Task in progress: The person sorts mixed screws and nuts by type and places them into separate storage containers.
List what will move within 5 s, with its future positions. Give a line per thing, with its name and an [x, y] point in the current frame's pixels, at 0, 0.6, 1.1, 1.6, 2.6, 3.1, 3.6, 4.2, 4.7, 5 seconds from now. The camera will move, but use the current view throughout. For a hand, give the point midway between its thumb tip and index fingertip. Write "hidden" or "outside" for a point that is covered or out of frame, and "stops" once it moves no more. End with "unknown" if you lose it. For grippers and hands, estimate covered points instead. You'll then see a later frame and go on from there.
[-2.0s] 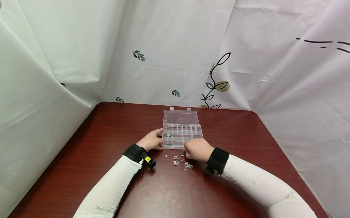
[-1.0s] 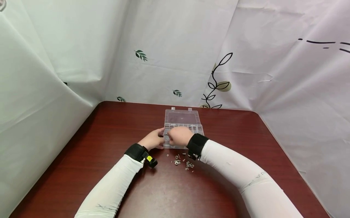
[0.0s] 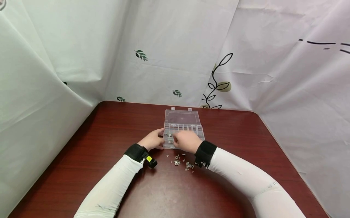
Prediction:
long silver screw: [179, 157] [179, 157] [179, 157] [179, 157] [177, 136] [169, 136] hidden hidden hidden hidden
right hand: [177, 144] [182, 158] [182, 159] [182, 160] [179, 140] [171, 140] [171, 141] [172, 143] [180, 160] [178, 166]

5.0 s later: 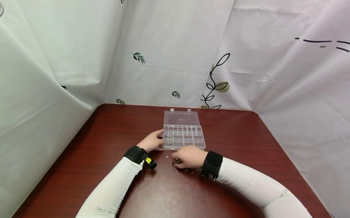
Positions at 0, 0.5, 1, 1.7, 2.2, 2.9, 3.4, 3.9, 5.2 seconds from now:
large silver nut: [176, 165] [176, 164] [177, 164] [177, 163] [178, 153] [178, 133] [179, 134] [179, 135] [179, 137]
right hand: [177, 166] [177, 168] [181, 166] [180, 166] [180, 156] [179, 137] [180, 138] [179, 138] [177, 157]

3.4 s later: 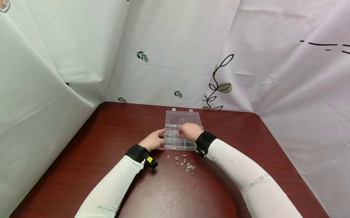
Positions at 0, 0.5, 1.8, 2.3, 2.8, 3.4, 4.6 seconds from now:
large silver nut: [177, 159] [177, 159] [177, 159] [176, 158] [177, 157] [178, 155] [182, 134]
right hand: [181, 138] [181, 138] [178, 157] [178, 161] [180, 161] [180, 158] [182, 137]

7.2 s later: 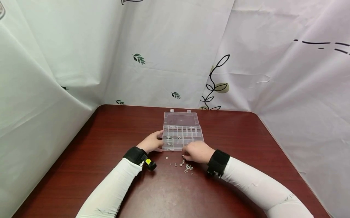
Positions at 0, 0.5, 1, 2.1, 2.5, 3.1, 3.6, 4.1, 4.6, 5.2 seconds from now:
short silver screw: [183, 156] [181, 141] [178, 142] [180, 145] [180, 145] [180, 145] [180, 145] [180, 145] [180, 145] hidden
short silver screw: [187, 166] [187, 166] [187, 166] [187, 166] [187, 166] [187, 166] [182, 164] [182, 161] [180, 141] [179, 142]
right hand: [187, 158] [182, 143] [180, 145] [183, 147] [186, 158] [189, 167] [185, 169] [186, 164] [182, 144] [181, 145]

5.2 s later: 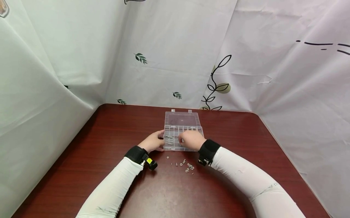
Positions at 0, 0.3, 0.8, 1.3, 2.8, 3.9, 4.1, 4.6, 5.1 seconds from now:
short silver screw: [184, 162] [184, 162] [184, 162] [184, 162] [184, 160] [181, 142] [181, 143] hidden hidden
right hand: [182, 145] [182, 145] [184, 148] [187, 163] [188, 161] [182, 144] [182, 143] [183, 145] [186, 158]

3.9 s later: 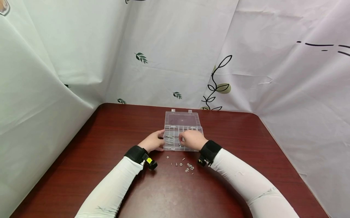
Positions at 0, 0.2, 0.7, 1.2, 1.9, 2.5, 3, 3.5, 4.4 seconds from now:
short silver screw: [183, 159] [183, 159] [183, 159] [183, 159] [183, 159] [184, 155] [182, 142] [181, 142] hidden
right hand: [182, 144] [182, 143] [183, 145] [185, 158] [187, 162] [187, 158] [184, 145] [183, 144] [179, 150]

